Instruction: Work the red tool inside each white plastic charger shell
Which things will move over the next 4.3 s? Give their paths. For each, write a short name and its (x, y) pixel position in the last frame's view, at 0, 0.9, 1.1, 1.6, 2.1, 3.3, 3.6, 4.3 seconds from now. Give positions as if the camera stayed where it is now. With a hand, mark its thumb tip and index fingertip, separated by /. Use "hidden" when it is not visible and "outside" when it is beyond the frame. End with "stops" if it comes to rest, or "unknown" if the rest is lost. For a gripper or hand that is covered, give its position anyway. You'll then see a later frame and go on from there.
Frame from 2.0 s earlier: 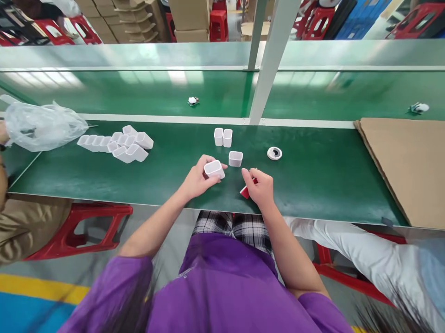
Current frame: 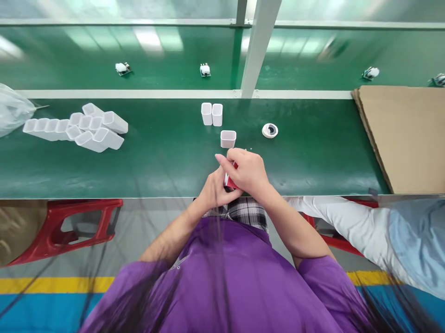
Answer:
red flat tool: (232, 182) (233, 174) (239, 180) (243, 174) (234, 177) (233, 185) (229, 182) (231, 172)
right hand: (217, 156)/(234, 168) (227, 146)/(237, 159) (232, 145)/(242, 160) (232, 148)/(243, 162) (229, 148)/(239, 163) (222, 155)/(235, 170) (223, 148)/(229, 162) (223, 144)/(235, 161)

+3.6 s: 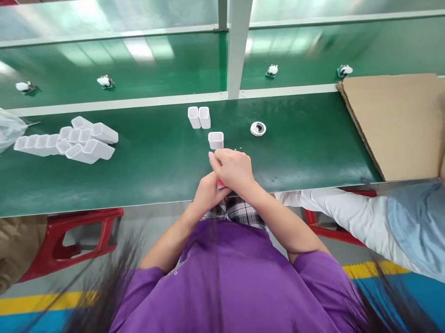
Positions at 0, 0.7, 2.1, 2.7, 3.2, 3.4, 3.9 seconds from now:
red flat tool: (220, 183) (221, 172) (228, 181) (236, 177) (236, 177) (232, 175) (235, 178)
left hand: (231, 184)/(226, 182) (233, 181)/(226, 180) (233, 184)/(227, 177) (232, 185)/(225, 178) (230, 184)/(222, 177) (231, 184)/(221, 176) (229, 183)/(219, 173)
right hand: (211, 150)/(219, 163) (211, 146)/(225, 162) (223, 149)/(236, 163) (226, 152)/(237, 166) (227, 151)/(235, 165) (234, 148)/(238, 165) (235, 149)/(235, 165)

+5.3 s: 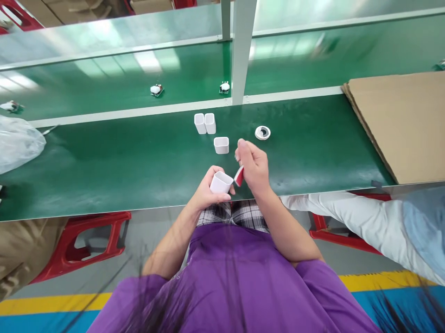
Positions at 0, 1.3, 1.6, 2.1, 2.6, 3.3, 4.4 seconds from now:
red flat tool: (239, 176) (225, 175) (227, 172) (251, 173) (250, 178) (253, 172) hidden
white plastic charger shell: (221, 183) (224, 185) (226, 185) (217, 185) (106, 151) (101, 153) (101, 153)
white plastic charger shell: (200, 123) (200, 123) (200, 123) (200, 123) (200, 123) (197, 122) (225, 178)
left hand: (232, 197)/(221, 178) (227, 192)/(229, 186) (229, 193)/(231, 185) (235, 190)/(226, 179) (121, 152)/(108, 146) (207, 132)/(200, 122) (234, 186)/(228, 172)
right hand: (237, 141)/(238, 162) (216, 148)/(230, 163) (215, 153)/(226, 165) (252, 143)/(263, 160) (248, 151)/(260, 167) (249, 152)/(258, 166) (224, 157)/(238, 173)

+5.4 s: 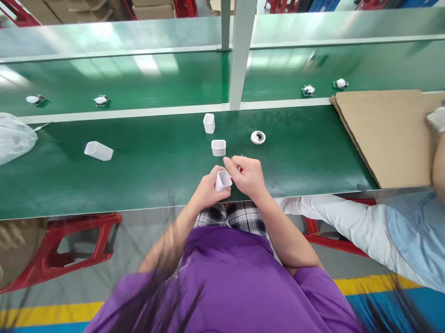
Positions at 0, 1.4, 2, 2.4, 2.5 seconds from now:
red flat tool: hidden (227, 176) (231, 181) (235, 186) (236, 188)
white plastic charger shell: (223, 180) (228, 189) (227, 190) (225, 182) (225, 182)
left hand: (227, 189)/(225, 178) (229, 195)/(228, 188) (230, 197)/(230, 189) (231, 186)/(231, 172) (232, 187)/(233, 174)

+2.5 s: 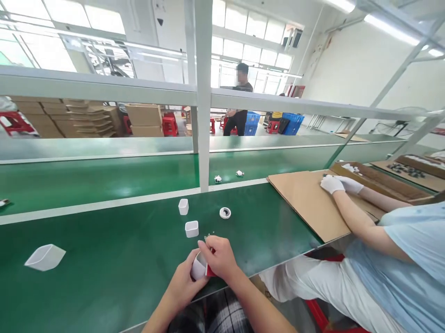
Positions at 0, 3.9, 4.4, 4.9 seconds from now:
red flat tool: (210, 272) (220, 266) (230, 261) (237, 253)
white plastic charger shell: (199, 266) hidden (220, 265) (227, 263)
right hand: (200, 244)/(213, 256) (216, 230)/(225, 245) (228, 224)/(237, 241) (230, 225)/(239, 243)

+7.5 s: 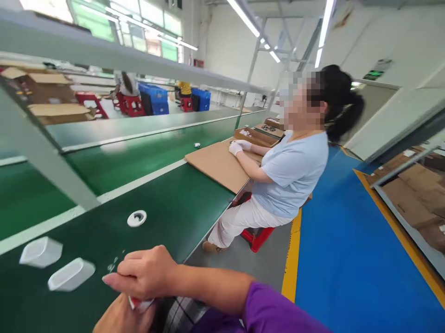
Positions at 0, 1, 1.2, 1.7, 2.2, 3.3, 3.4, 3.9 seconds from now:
red flat tool: (136, 301) (141, 253) (142, 266) (129, 286) (131, 263) (150, 262) (148, 263) (109, 312)
white plastic charger shell: (71, 275) (71, 275) (71, 275) (71, 275) (71, 275) (71, 279) (67, 297) (109, 309)
right hand: (129, 240)/(149, 249) (124, 231)/(147, 239) (125, 239)/(149, 245) (106, 259)/(134, 269) (109, 239)/(138, 242) (135, 241)/(158, 243) (133, 242)/(157, 244) (91, 269)/(119, 273)

